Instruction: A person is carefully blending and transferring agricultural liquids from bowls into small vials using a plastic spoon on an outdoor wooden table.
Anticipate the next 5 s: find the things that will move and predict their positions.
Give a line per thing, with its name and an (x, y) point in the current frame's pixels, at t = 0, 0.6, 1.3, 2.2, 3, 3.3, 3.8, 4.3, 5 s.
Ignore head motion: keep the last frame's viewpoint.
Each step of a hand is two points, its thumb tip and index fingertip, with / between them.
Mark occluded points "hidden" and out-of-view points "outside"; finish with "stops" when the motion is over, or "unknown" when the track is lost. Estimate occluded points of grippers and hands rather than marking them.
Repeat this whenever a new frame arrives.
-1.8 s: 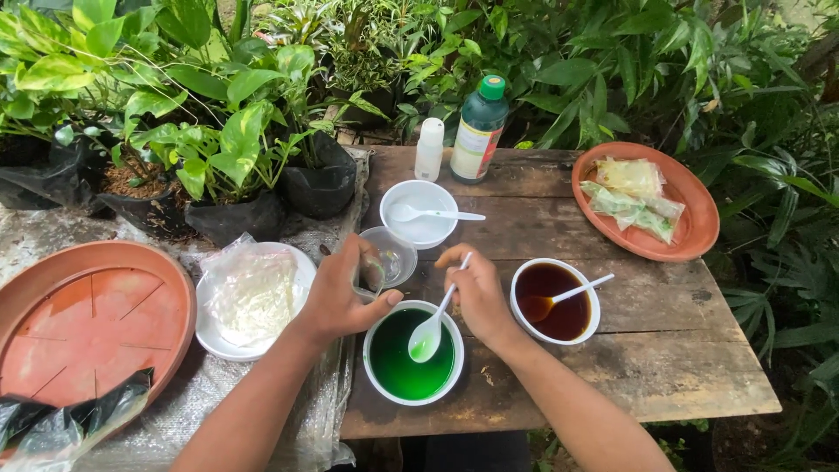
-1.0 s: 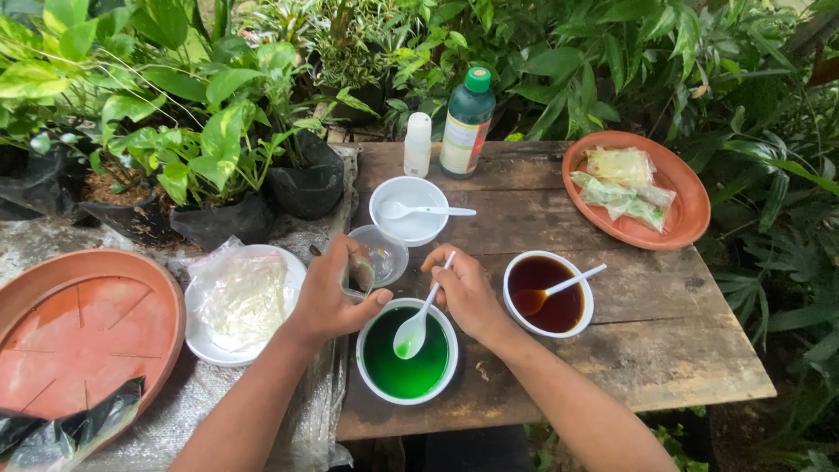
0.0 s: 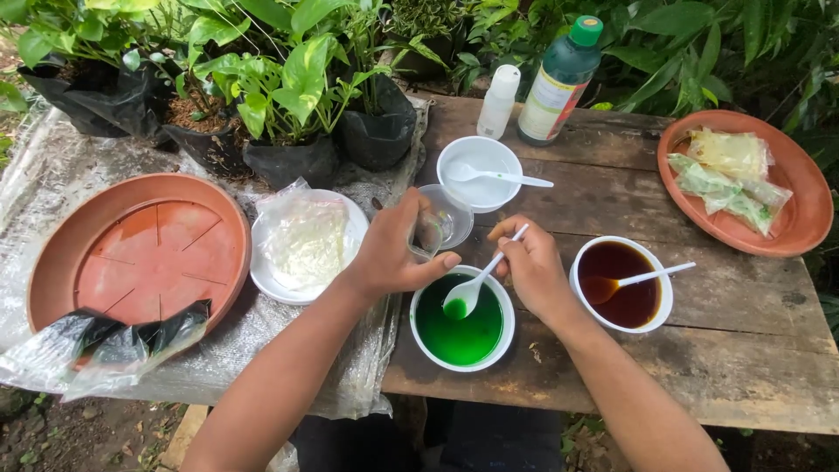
white plastic spoon with green-stained bowl: (480, 278) (478, 281) (472, 303) (502, 285) (496, 242) (488, 274) (523, 238) (494, 290) (486, 290)
small clear glass vial: (426, 236) (425, 236) (425, 237) (428, 239) (437, 255) (439, 255) (434, 242) stops
left hand: (461, 258)/(428, 226) (460, 258)/(428, 224) (460, 259)/(428, 226) (465, 263)/(431, 226) (470, 274)/(441, 231) (473, 273)/(444, 230) (469, 270)/(439, 227) stops
right hand: (504, 237)/(487, 239) (502, 240)/(484, 242) (486, 258)/(464, 255) (528, 231)/(510, 225) (544, 228)/(535, 227) (521, 302)/(504, 292) (579, 224)/(572, 220) (506, 239)/(493, 242) (500, 245)/(484, 252)

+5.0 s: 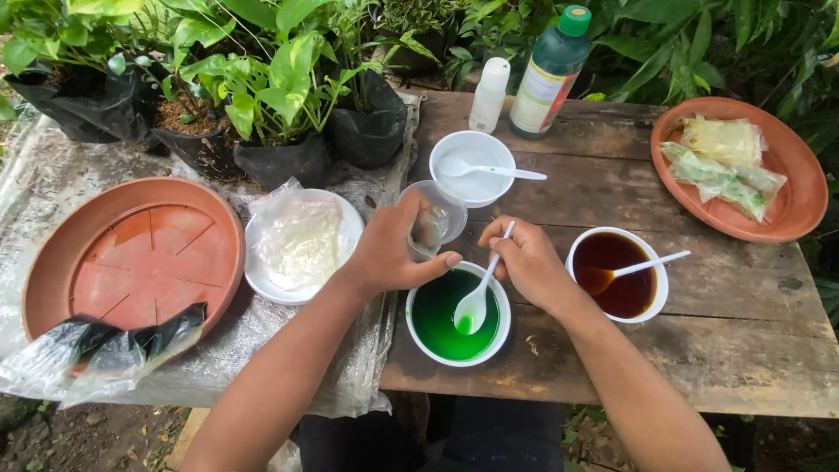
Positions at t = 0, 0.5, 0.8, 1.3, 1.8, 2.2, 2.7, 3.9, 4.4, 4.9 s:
white plastic spoon with green-stained bowl: (482, 285) (482, 286) (482, 287) (482, 289) (484, 290) (488, 288) (502, 268) (485, 248) (487, 247) (514, 236)
right hand: (496, 239)/(480, 246) (496, 239)/(479, 245) (496, 240)/(478, 245) (494, 241)/(476, 247) (495, 242)/(476, 247) (502, 234)/(483, 240) (537, 215)/(524, 215) (518, 253)/(506, 242) (526, 251)/(507, 253) (563, 208)/(553, 199)

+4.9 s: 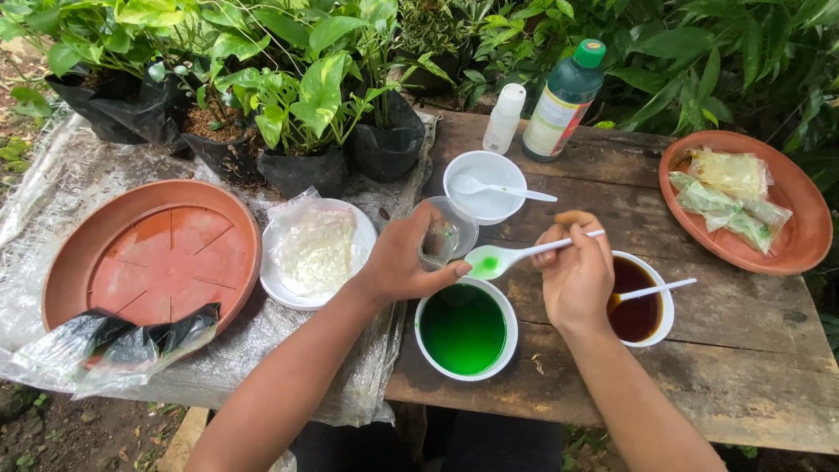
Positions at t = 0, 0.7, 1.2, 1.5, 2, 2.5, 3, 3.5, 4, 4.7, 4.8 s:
white plastic spoon with green-stained bowl: (524, 253) (483, 290) (480, 289) (484, 291) (492, 294) (494, 294) (494, 297) (529, 251) (512, 241) (495, 256) (494, 256)
right hand: (573, 229)/(564, 219) (504, 251)/(486, 258) (505, 252)/(486, 258) (508, 249)/(490, 256) (519, 248)/(499, 251) (519, 249)/(498, 251) (520, 249)/(500, 252) (578, 228)/(566, 229) (570, 241)/(553, 241) (549, 265)/(526, 251) (549, 266)/(525, 252)

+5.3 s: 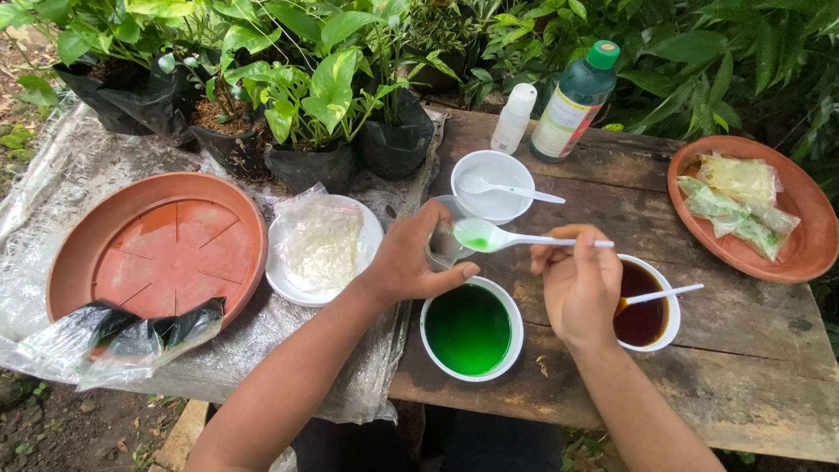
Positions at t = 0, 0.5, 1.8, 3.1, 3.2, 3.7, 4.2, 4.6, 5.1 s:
white plastic spoon with green-stained bowl: (524, 239) (495, 290) (518, 258) (500, 236) (503, 233) (531, 230) (492, 287) (492, 286) (488, 282)
right hand: (590, 231)/(556, 231) (521, 238)/(505, 265) (577, 230)/(548, 244) (559, 244)/(522, 229) (563, 241)/(529, 225) (597, 215)/(565, 222) (525, 232)/(506, 257) (524, 236)/(503, 258) (521, 239)/(501, 259)

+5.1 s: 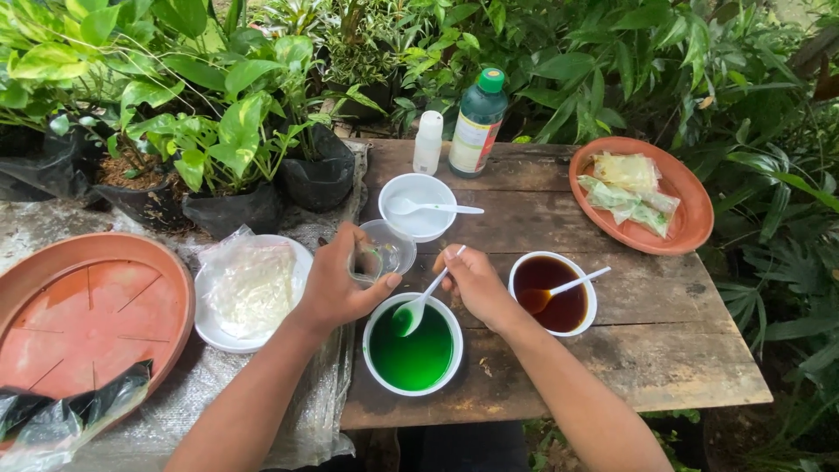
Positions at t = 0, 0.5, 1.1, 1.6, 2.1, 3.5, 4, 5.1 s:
white plastic spoon with green-stained bowl: (425, 296) (423, 296) (425, 296) (424, 299) (426, 298) (436, 300) (422, 303) (406, 318)
right hand: (449, 251)/(434, 273) (448, 255)/(433, 273) (448, 254)/(432, 272) (448, 255)/(432, 272) (449, 254)/(433, 271) (467, 245)/(452, 262) (448, 256)/(433, 275) unknown

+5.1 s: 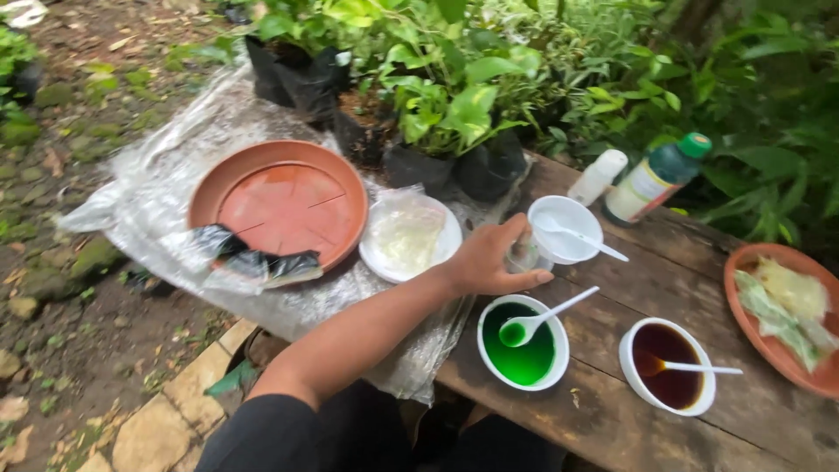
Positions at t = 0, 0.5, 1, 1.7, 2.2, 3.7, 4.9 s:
white plastic spoon with green-stained bowl: (543, 317) (543, 317) (543, 317) (542, 326) (550, 333) (590, 322) (570, 261)
small clear glass vial: (523, 253) (520, 256) (522, 253) (524, 257) (524, 259) (527, 264) (527, 270)
left hand: (548, 278)/(521, 245) (547, 275)/(520, 244) (549, 276)/(522, 243) (545, 279)/(519, 253) (547, 281)/(520, 248) (548, 285)/(524, 254) (556, 290)/(545, 256)

